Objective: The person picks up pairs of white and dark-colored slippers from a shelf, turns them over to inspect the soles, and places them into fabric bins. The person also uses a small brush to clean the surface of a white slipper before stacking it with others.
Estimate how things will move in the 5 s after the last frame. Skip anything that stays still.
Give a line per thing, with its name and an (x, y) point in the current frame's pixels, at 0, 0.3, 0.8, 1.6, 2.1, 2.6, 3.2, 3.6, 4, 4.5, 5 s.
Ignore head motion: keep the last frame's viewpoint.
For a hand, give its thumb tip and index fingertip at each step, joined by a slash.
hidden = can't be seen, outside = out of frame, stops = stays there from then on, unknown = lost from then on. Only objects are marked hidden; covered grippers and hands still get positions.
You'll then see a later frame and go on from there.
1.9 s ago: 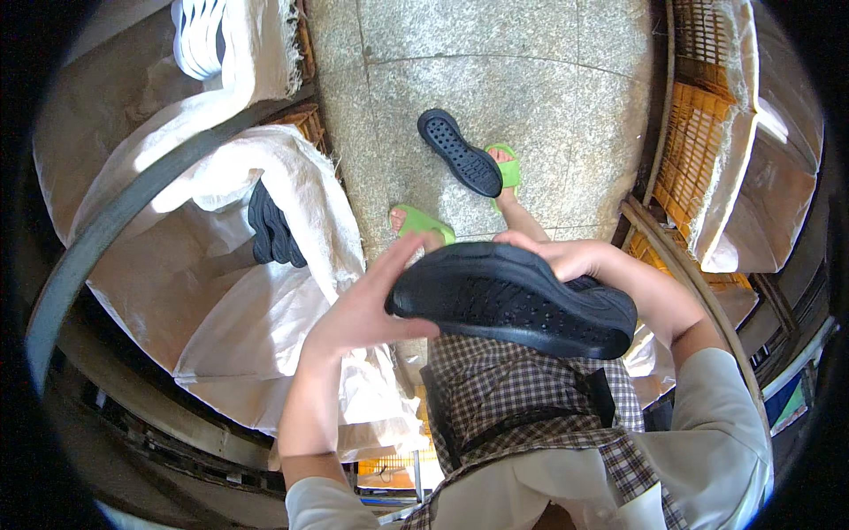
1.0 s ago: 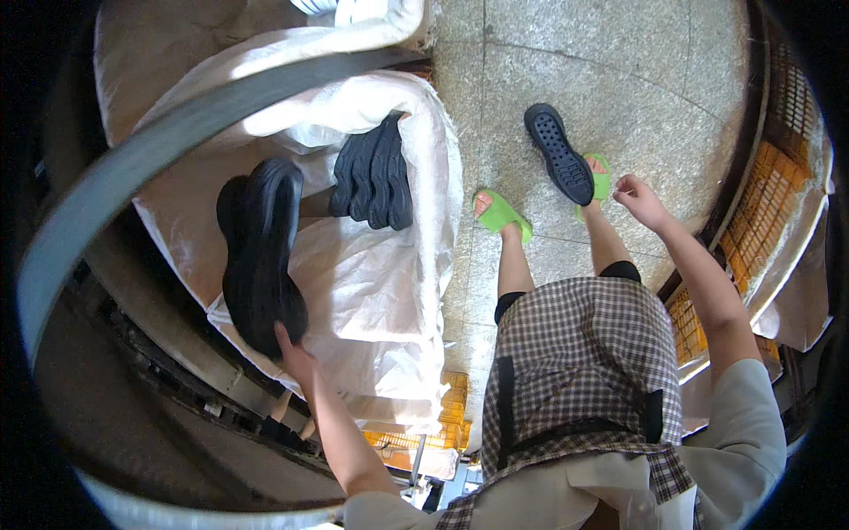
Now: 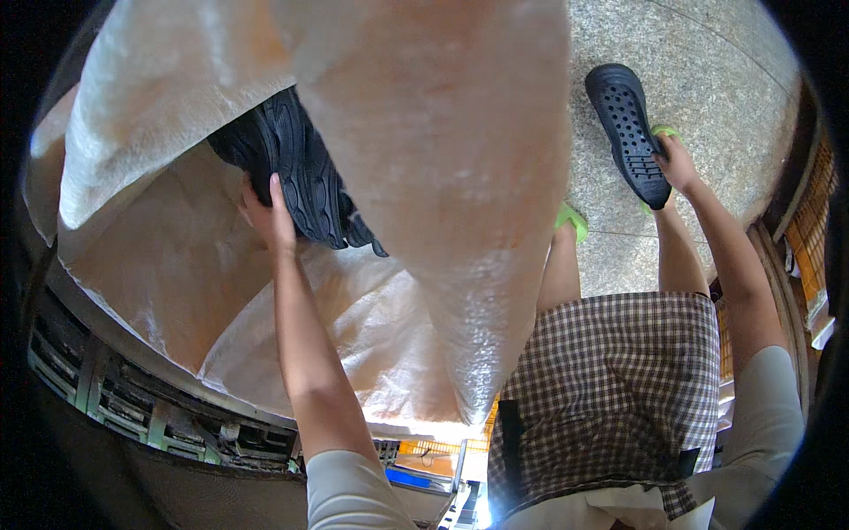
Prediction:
stack of black soles: (272, 156) (280, 154) (292, 169) stops
single black sole: (627, 135) (638, 152) (648, 232) (247, 172) (258, 185) (258, 185) hidden hidden hidden hidden hidden
pair of white soles with black tread: hidden hidden hidden hidden hidden hidden outside outside outside (220, 528) (214, 495)
left hand: (274, 173)/(241, 172) (264, 172)/(241, 162) (327, 234)/(270, 207) (233, 192)/(217, 186) (306, 235)/(274, 227) outside unknown
right hand: (656, 156)/(655, 135) (657, 184)/(657, 162) (639, 310)/(636, 273) (399, 368)/(379, 345) (390, 341)/(381, 324) outside outside outside outside outside outside

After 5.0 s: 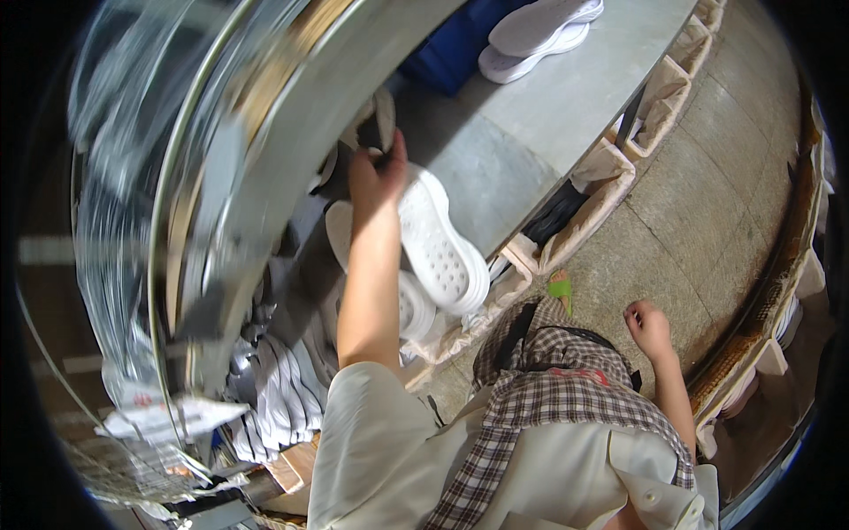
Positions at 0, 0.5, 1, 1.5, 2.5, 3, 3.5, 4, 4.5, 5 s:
pair of white soles with black tread: (373, 122) (602, 438) (572, 505) (515, 456) (519, 452) (519, 459) (504, 504) (499, 510) (495, 505) (484, 519)
left hand: (359, 143)/(370, 131) (547, 466)/(559, 391) (566, 465)/(580, 434) (509, 401)/(525, 400) (519, 403)/(531, 406) (518, 410)/(526, 401) (503, 438)/(509, 408) (495, 448)/(509, 422) (494, 449)/(512, 434) (418, 461)/(477, 457)
right hand: (629, 317)/(630, 314) (663, 420)/(644, 342) (622, 470)/(596, 436) (558, 430)/(516, 422) (563, 426)/(519, 421) (563, 436)/(524, 423) (529, 498)/(541, 446) (514, 498)/(529, 460) (538, 483)/(531, 460) (602, 511)/(580, 467)

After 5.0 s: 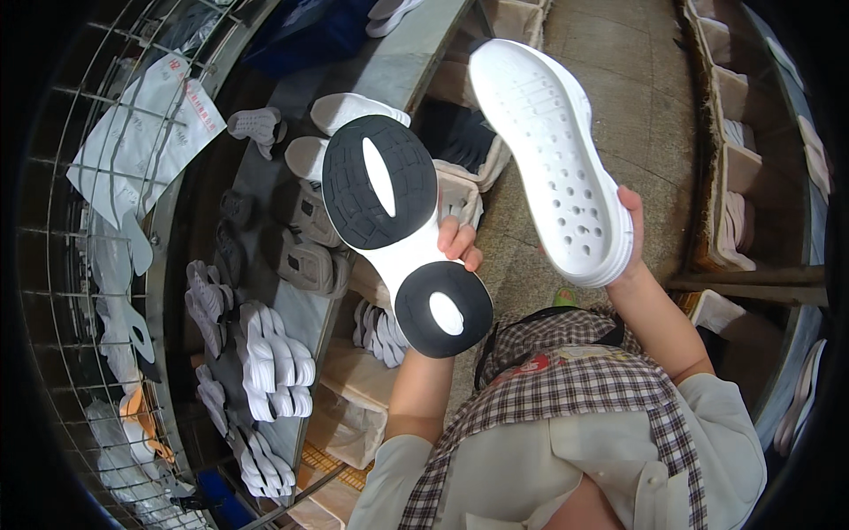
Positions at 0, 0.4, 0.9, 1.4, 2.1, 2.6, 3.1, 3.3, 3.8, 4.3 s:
pair of white soles with black tread: (471, 199) (465, 206) (466, 212) (371, 122) (345, 100) stops
pair of white soles with black tread: (257, 127) (257, 127) (257, 127) (257, 127) (257, 127) (258, 128) (242, 133) (236, 160) (460, 184) (556, 205)
left hand: (387, 234)/(440, 190) (394, 227)/(435, 187) (412, 216)/(444, 186) (323, 123)/(363, 117) (303, 112)/(307, 130) (264, 138)/(267, 145) (235, 158)/(241, 152) (230, 212)/(243, 196) (412, 324)/(432, 296) (555, 221)/(552, 202)
right hand: (624, 185)/(557, 168) (615, 194)/(553, 181) (590, 208)/(531, 191) (549, 235)/(538, 217) (547, 266)/(547, 256) (520, 299)/(524, 293) (506, 292)/(507, 284) (501, 271)/(500, 261) (524, 233)/(474, 184) (584, 214)/(548, 190)

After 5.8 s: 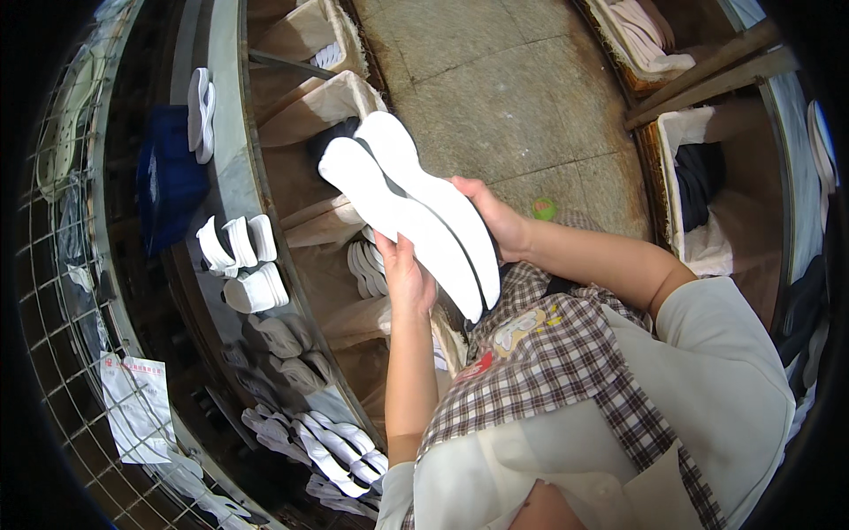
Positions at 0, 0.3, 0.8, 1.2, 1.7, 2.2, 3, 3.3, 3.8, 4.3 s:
pair of white soles with black tread: (414, 212) (376, 218) (339, 233) (334, 245) (358, 286) (320, 285) (310, 355) (218, 347) (226, 304) (224, 302)
left hand: (407, 229)/(388, 210) (392, 236)/(365, 214) (379, 248)/(333, 231) (380, 260)/(345, 237) (367, 264)/(383, 243) (306, 337)/(317, 270) (319, 333)/(330, 302) (228, 336)/(223, 321) (227, 316)/(239, 311) (278, 392)/(276, 400)
right hand: (450, 181)/(411, 196) (432, 203)/(401, 195) (427, 279)/(403, 211) (434, 287)/(404, 217) (430, 250)/(394, 243) (487, 141)/(411, 166) (401, 313)/(364, 275) (441, 267)/(427, 255) (458, 262)/(449, 258) (429, 276)/(429, 271)

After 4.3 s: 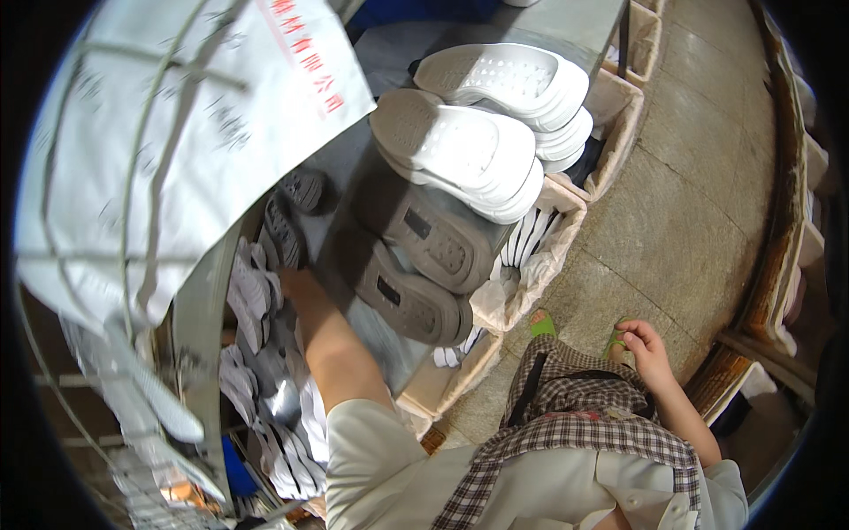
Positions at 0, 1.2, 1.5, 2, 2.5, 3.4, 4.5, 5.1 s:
pair of gray soles: (289, 216) (379, 269) (540, 314) (688, 272) (708, 272) (713, 287) (741, 293) (753, 303)
left hand: (293, 252)/(280, 257) (397, 389)/(407, 356) (526, 463)/(514, 401) (599, 324)/(592, 275) (585, 270)/(578, 240) (616, 266)/(595, 235) (734, 368)/(720, 292) (665, 358)/(712, 269)
right hand: (624, 336)/(619, 329) (626, 348)/(617, 316) (667, 362)/(645, 294) (757, 349)/(764, 264) (754, 347)/(794, 275) (728, 333)/(764, 287) (706, 412)/(743, 342) (784, 380)/(781, 309)

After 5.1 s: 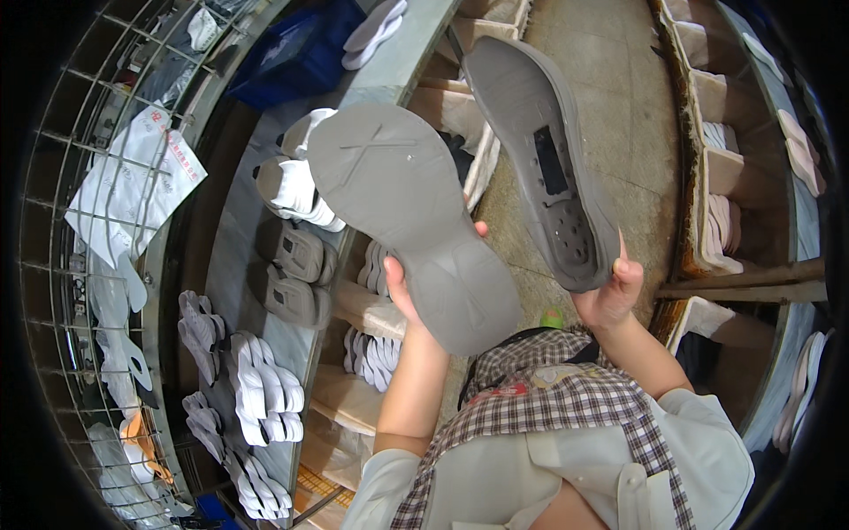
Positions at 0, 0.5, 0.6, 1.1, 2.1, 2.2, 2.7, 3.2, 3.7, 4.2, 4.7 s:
pair of gray soles: (475, 199) (425, 204) (419, 214) (383, 231) (286, 265) stops
pair of lavender-white soles: (200, 331) (200, 331) (200, 331) (200, 331) (200, 331) (200, 331) (200, 331) (211, 329) (193, 314) (354, 437) (433, 472)
left hand: (377, 257)/(432, 194) (381, 244)/(433, 195) (377, 246)/(429, 194) (357, 275)/(398, 222) (289, 310)/(281, 300) (286, 308)/(273, 304) (218, 436)/(207, 432) (225, 349)/(217, 346) (192, 325)/(198, 316) (339, 514)/(336, 476) (392, 506)/(389, 479)
right hand: (621, 261)/(587, 202) (512, 342)/(515, 244) (499, 355)/(503, 250) (468, 361)/(456, 268) (301, 229)/(310, 221) (305, 230)/(311, 226) (413, 291)/(412, 292) (470, 384)/(467, 384) (466, 420)/(467, 419) (441, 490)/(419, 444) (456, 519)/(422, 499)

